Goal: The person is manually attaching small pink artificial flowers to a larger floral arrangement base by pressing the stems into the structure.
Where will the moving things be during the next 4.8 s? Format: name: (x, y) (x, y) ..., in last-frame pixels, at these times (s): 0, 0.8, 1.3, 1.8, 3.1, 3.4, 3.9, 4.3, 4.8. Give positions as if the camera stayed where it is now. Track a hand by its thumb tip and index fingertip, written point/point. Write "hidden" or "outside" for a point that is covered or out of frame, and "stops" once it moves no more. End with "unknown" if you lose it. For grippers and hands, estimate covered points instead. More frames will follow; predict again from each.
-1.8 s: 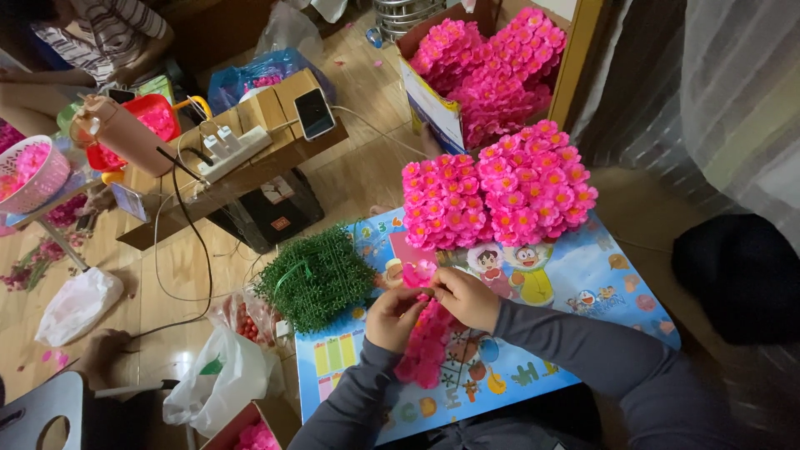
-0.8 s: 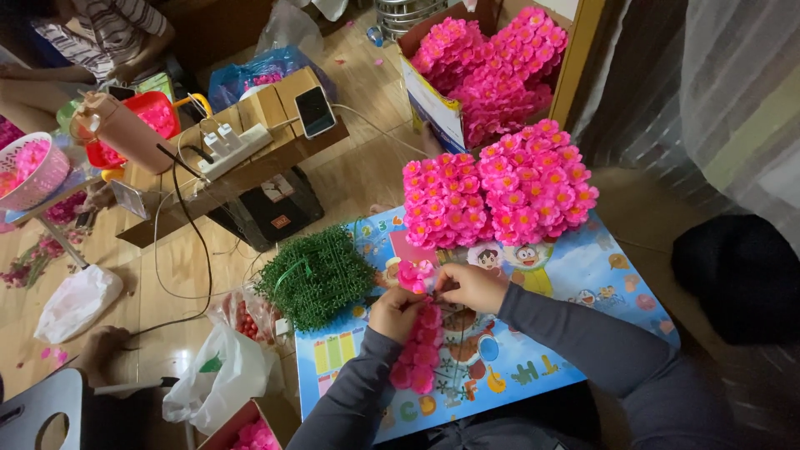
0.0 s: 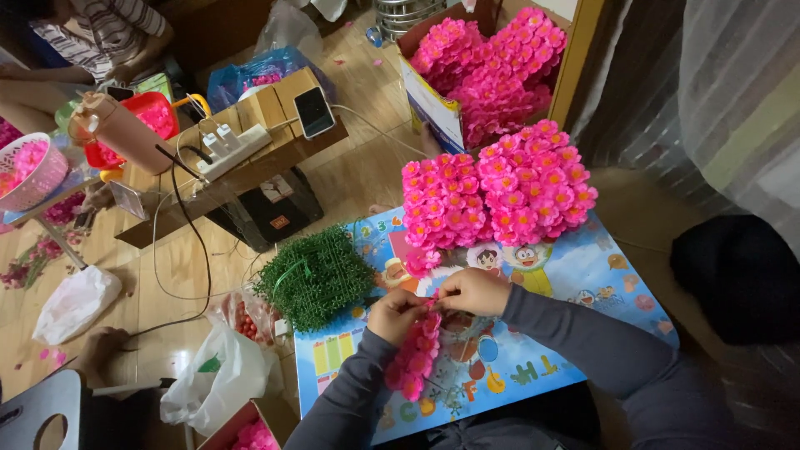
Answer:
green plastic grid partly covered with pink flowers: (422, 351) (426, 367) (414, 337) (421, 337) (422, 342) (418, 341) (418, 340) (415, 346) (424, 349)
small pink artificial flower: hidden hidden (427, 259) (416, 286) (414, 293) stops
left hand: (424, 307)/(421, 303) (423, 317)/(426, 303) (401, 301)/(400, 293) (430, 302)/(410, 266) (437, 310)/(426, 293) (423, 304)/(412, 298) (422, 306)/(417, 301) (420, 303)/(418, 301) (431, 307)/(428, 312)
right hand: (439, 307)/(442, 306) (431, 321)/(442, 316) (437, 268)/(435, 251) (439, 292)/(428, 279) (428, 299)/(429, 306) (430, 294)/(431, 301) (441, 299)/(438, 288) (435, 309)/(429, 298) (434, 308)/(428, 297)

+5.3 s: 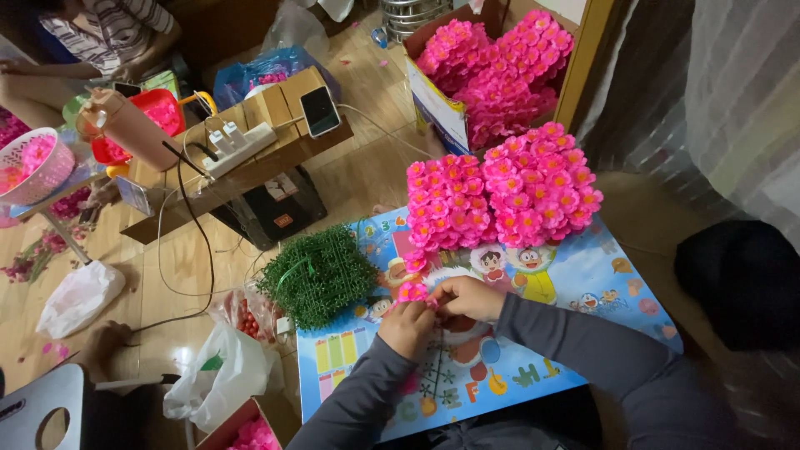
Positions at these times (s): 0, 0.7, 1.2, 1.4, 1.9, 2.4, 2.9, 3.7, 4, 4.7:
small pink artificial flower: (416, 261) (416, 261) (416, 261) (416, 261) (413, 261) (408, 279) (410, 295) (407, 292) (411, 301) (412, 298)
left hand: (432, 315)/(428, 317) (419, 302)/(415, 303) (417, 305)/(417, 306) (408, 309)/(405, 308) (407, 298)/(401, 291) (409, 288)/(400, 274) (402, 290)/(399, 287) (406, 300)/(399, 287) (404, 303)/(402, 298) (409, 303)/(408, 297)
right hand: (437, 315)/(431, 306) (438, 294)/(428, 283) (427, 299)/(420, 298) (432, 264)/(427, 257) (417, 253)/(422, 256) (416, 279)/(410, 275) (414, 288)/(405, 292) (414, 291)/(422, 296) (430, 306)/(432, 285) (425, 304)/(411, 280)

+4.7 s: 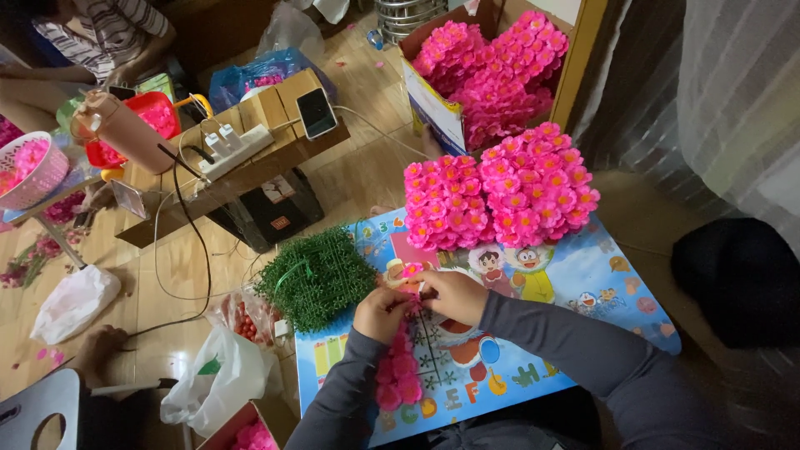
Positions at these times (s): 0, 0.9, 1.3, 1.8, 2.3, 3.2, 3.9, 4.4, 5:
green plastic grid partly covered with pink flowers: (411, 355) (402, 363) (397, 368) (395, 379) (390, 377) (395, 369) stops
small pink artificial flower: (411, 297) (413, 304) (417, 315) (420, 325) hidden hidden hidden hidden hidden
small pink artificial flower: (412, 270) (412, 270) (412, 270) (412, 270) (412, 270) (406, 295) (408, 299) (408, 310) (405, 299)
left hand: (409, 303)/(407, 296) (413, 311)/(410, 304) (413, 312)/(413, 310) (409, 320)/(415, 319) (406, 315)/(409, 306) (415, 313)/(409, 283) (415, 307)/(400, 270) (408, 309)/(405, 303) (400, 317)/(399, 316)
right hand: (424, 303)/(410, 280) (429, 307)/(404, 288) (426, 312)/(436, 308) (424, 322)/(427, 320) (427, 296)/(420, 292) (415, 308)/(410, 302) (421, 307)/(421, 301) (422, 307)/(421, 302) (424, 319)/(427, 308)

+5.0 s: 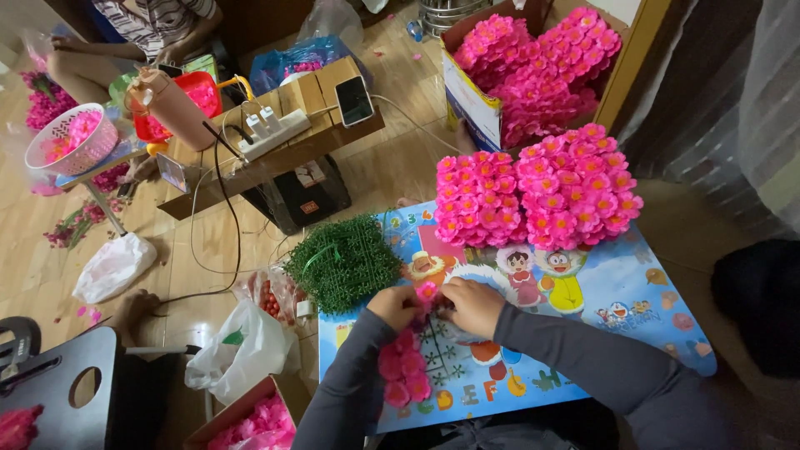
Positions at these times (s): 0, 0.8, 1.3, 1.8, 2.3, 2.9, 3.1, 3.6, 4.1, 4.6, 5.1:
green plastic grid partly covered with pink flowers: (416, 355) (416, 355) (413, 357) (418, 374) (425, 357) (461, 342) (461, 342) (447, 343) (456, 340) (454, 349) (458, 350)
small pink artificial flower: (428, 292) (430, 290) (435, 296) (442, 309) (434, 290) (432, 281) (431, 282) (429, 273) (432, 278) hidden hidden
left hand: (420, 310)/(420, 308) (423, 308)/(424, 306) (426, 311)/(428, 307) (434, 326)/(437, 323) (430, 312)/(433, 294) (431, 303)/(435, 298) (435, 304)/(437, 302) (437, 297)/(438, 300) (436, 295)/(437, 293) (441, 306)/(437, 276) (265, 396)/(262, 399)
right hand: (445, 314)/(449, 303) (443, 314)/(445, 299) (445, 322)/(456, 320) (446, 333)/(453, 330) (443, 311)/(449, 316) (444, 282)/(434, 275) (446, 287)/(441, 292) (439, 284)/(440, 292) (440, 287)/(434, 285) (433, 296)/(433, 283) (446, 302)/(440, 281)

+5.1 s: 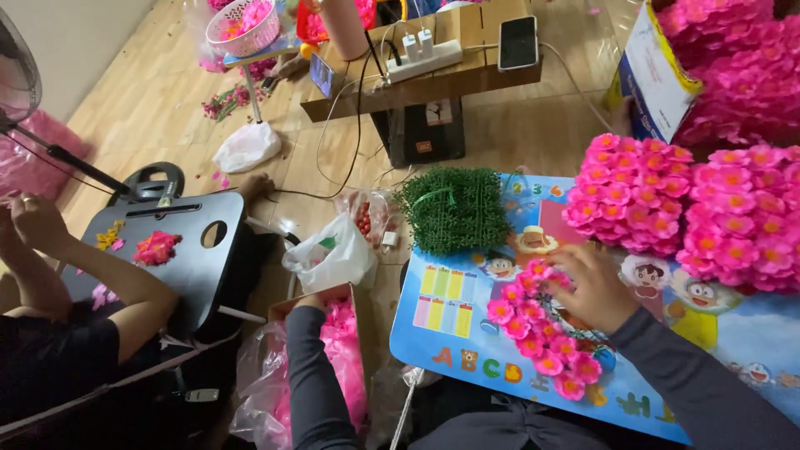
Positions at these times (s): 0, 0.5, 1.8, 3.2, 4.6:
green plastic grid partly covered with pink flowers: (546, 334) (546, 337) (568, 325) (568, 325) (554, 322)
left hand: (340, 299)/(337, 300) (352, 317)/(346, 300) (551, 260)/(557, 247) (541, 261)/(543, 255) (551, 284)/(546, 276)
right hand: (547, 284)/(549, 261) (526, 327)/(519, 294) (561, 272)/(573, 242) (559, 275)/(564, 261) (582, 294)/(598, 279)

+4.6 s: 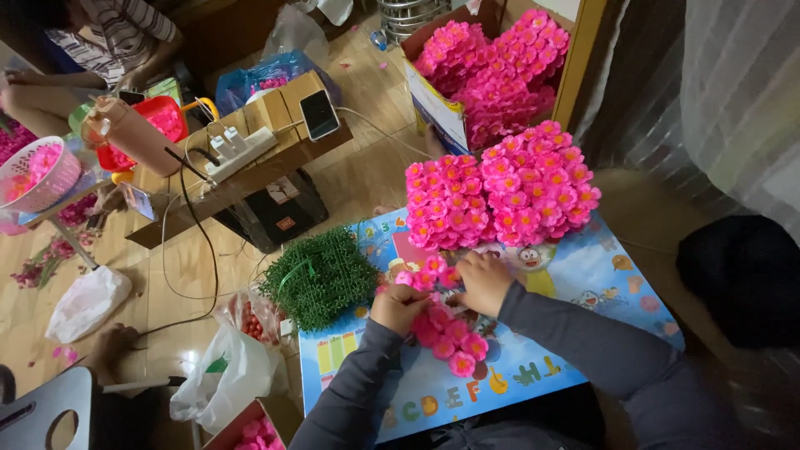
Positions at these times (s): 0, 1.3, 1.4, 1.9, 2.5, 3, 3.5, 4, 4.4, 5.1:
green plastic grid partly covered with pink flowers: (448, 331) (438, 330) (437, 330) (431, 339) (424, 342) (457, 316) (453, 325) (461, 331) (456, 318) (456, 309)
handful of pink artificial flowers: (422, 274) hidden hidden (381, 293) stops
left hand: (430, 300)/(424, 296) (423, 298)/(421, 296) (425, 299)/(421, 298) (431, 310)/(429, 304) (430, 315)/(426, 302) (429, 300)/(412, 290) (433, 308)/(418, 295) (436, 312)/(436, 310) (428, 298)/(417, 293) (422, 297)/(411, 285)
right hand: (457, 296)/(463, 278) (434, 290)/(430, 281) (434, 292)/(431, 284) (436, 310)/(444, 311) (442, 311)/(443, 316) (441, 288)/(431, 294) (435, 310)/(421, 294) (437, 317)/(428, 316) (442, 302)/(429, 296) (438, 289)/(424, 271)

